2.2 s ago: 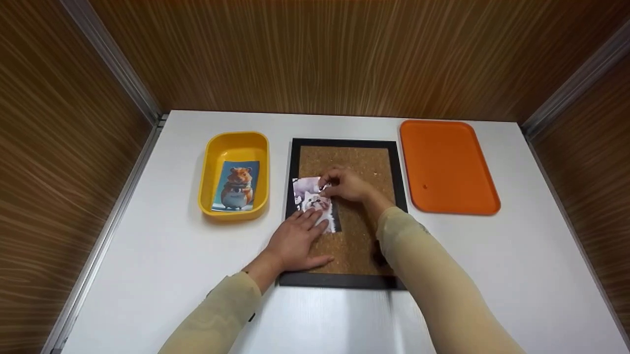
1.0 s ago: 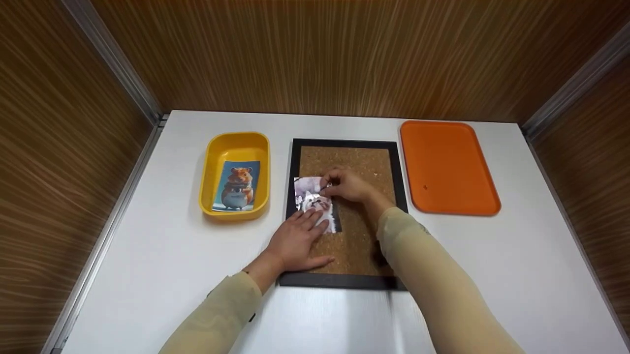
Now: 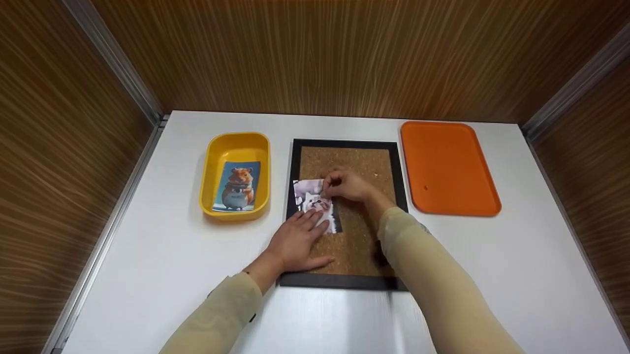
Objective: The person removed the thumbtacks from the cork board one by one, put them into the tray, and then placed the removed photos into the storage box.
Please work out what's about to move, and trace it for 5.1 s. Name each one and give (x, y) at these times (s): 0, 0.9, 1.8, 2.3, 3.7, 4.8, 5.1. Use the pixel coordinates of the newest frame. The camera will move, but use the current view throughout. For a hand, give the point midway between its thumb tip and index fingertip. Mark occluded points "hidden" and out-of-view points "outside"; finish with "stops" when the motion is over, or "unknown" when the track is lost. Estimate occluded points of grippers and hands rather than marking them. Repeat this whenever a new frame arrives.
small metal thumbtack: (325, 191) (325, 190) (325, 187) (332, 183) (378, 174) (432, 182) (436, 182)
right hand: (328, 190) (328, 186) (330, 181) (337, 178) (386, 171) (440, 177) (442, 179)

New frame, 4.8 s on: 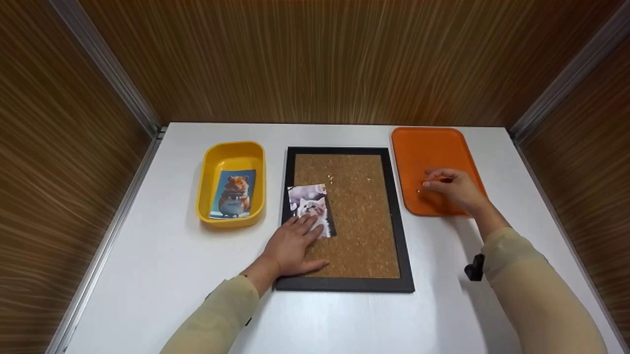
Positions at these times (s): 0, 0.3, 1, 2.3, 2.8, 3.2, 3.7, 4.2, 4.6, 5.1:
small metal thumbtack: (422, 185) (426, 185) (432, 191) (430, 198) stops
right hand: (430, 180) (432, 182) (437, 187) stops

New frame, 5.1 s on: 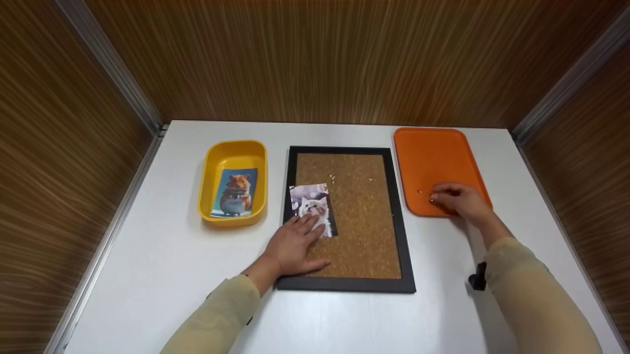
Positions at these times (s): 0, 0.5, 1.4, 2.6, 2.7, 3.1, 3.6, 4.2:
right hand: (436, 191) (438, 189) (438, 184) (424, 169) (422, 168) (409, 164) (389, 162) (365, 164)

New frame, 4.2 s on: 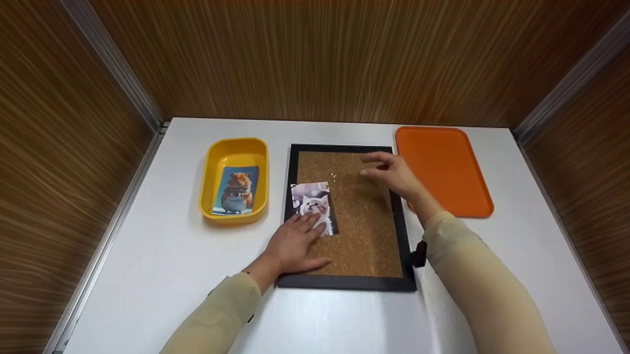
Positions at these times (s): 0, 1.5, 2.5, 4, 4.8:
right hand: (366, 163) (336, 177) (332, 183) stops

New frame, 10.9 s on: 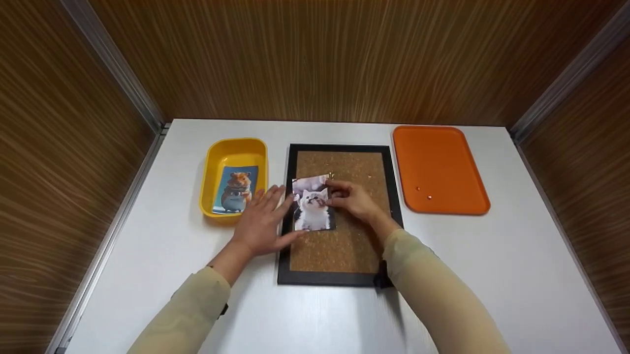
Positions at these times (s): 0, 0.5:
left hand: (302, 212) (274, 199)

